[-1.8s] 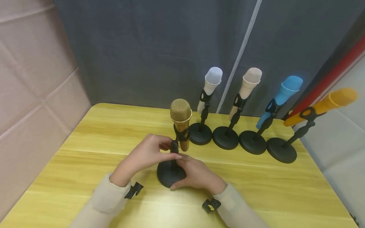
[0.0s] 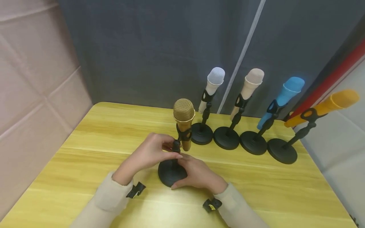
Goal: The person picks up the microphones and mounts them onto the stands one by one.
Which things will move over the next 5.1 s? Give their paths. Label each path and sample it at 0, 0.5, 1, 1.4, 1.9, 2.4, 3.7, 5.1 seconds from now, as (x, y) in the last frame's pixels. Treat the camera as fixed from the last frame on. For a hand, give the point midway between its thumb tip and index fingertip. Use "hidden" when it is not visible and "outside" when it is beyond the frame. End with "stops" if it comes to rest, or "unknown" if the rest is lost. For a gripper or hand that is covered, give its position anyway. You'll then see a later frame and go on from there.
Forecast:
gold microphone on black stand: (180, 139) (181, 139) (180, 139) (181, 139) (180, 139) (181, 139) (182, 139) (177, 117)
left hand: (179, 156) (179, 155) (180, 154) (180, 155) (180, 156) (180, 156) (171, 174) (169, 157)
right hand: (172, 175) (172, 175) (172, 176) (172, 176) (172, 176) (172, 176) (176, 173) (172, 153)

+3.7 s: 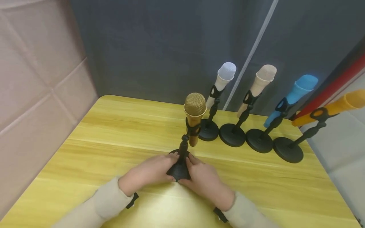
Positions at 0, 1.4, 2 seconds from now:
gold microphone on black stand: (189, 135) (184, 113) (184, 102)
left hand: (177, 169) (175, 153) (176, 141)
right hand: (182, 169) (178, 149) (178, 137)

